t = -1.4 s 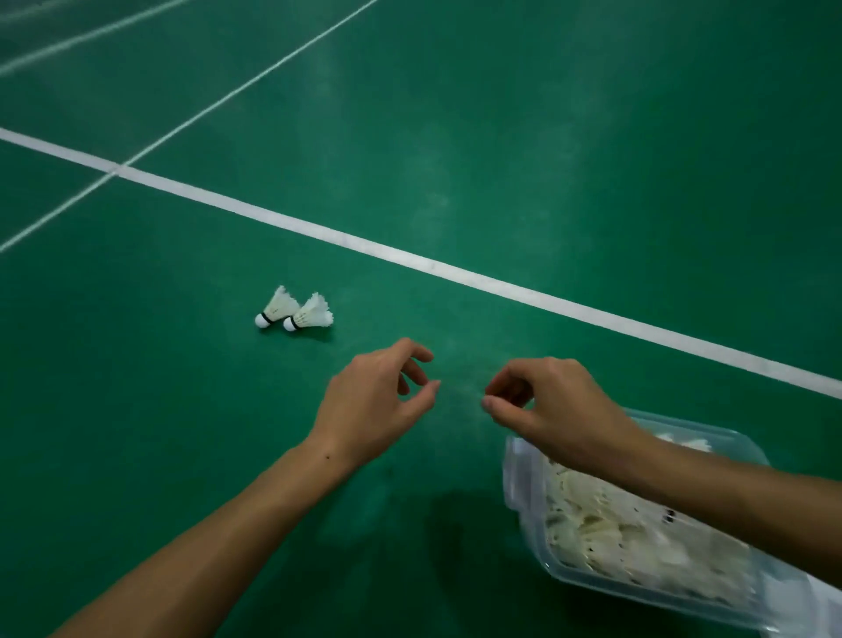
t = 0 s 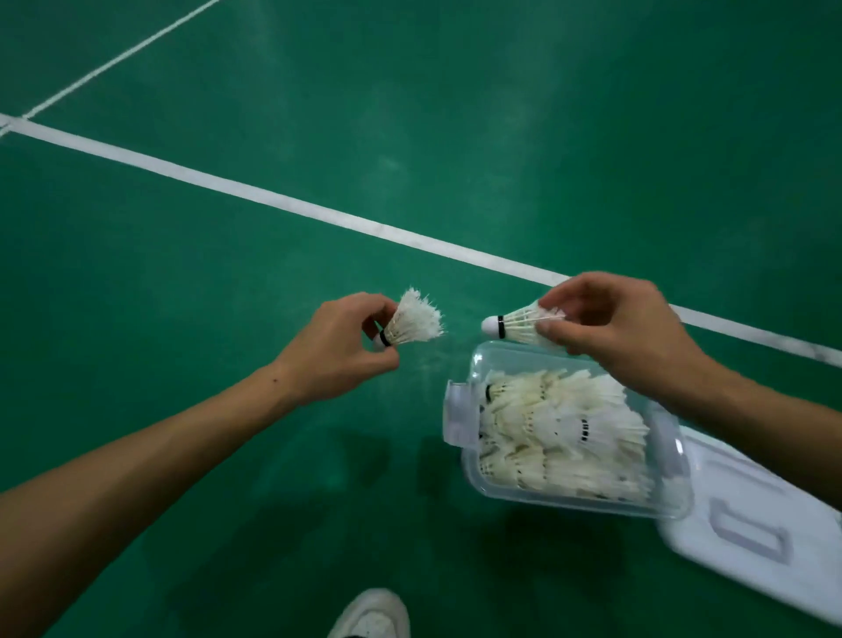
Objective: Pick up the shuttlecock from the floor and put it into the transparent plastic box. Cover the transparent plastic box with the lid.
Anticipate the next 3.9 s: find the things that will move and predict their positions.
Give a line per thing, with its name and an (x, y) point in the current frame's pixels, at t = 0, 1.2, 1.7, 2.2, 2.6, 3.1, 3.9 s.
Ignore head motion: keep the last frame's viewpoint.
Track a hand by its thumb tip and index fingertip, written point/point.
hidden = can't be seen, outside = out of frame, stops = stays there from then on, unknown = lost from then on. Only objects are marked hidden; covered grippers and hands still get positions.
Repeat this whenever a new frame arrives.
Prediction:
white feather shuttlecock: (410, 321) (549, 412) (602, 456) (550, 463) (548, 465) hidden hidden
white feather shuttlecock: (522, 324) (599, 428) (631, 461) (575, 466) (576, 470) hidden hidden
white box lid with handle: (755, 529) (755, 529) (755, 529) (755, 529) (755, 529) (755, 529) (713, 514)
left hand: (387, 353)/(400, 334) (498, 429)/(513, 398) (511, 469)/(516, 419) (513, 492)/(515, 447) (510, 469)/(521, 433) (699, 455)/(681, 429) (743, 541)/(678, 459)
right hand: (538, 330)/(543, 312) (566, 461)/(579, 428) (591, 479)/(600, 472) (544, 475)/(561, 495) (532, 476)/(539, 483) (742, 430)/(735, 442) (830, 564)/outside

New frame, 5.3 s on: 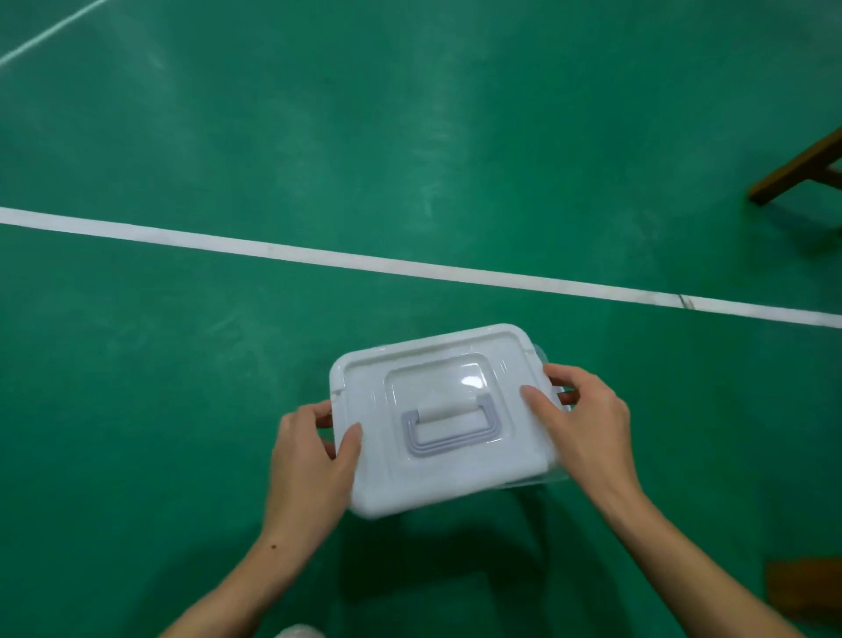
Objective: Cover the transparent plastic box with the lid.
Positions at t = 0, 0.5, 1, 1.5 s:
white box lid with handle: (443, 417) (464, 418) (462, 415) (454, 400)
transparent plastic box: (454, 434) (454, 434) (467, 426) (458, 412)
left hand: (353, 426)/(341, 409) (379, 412)/(364, 399) (385, 403)/(324, 386) (369, 372)/(366, 366)
right hand: (529, 392)/(541, 372) (551, 395)/(563, 387) (542, 401)/(550, 412) (542, 401)/(556, 407)

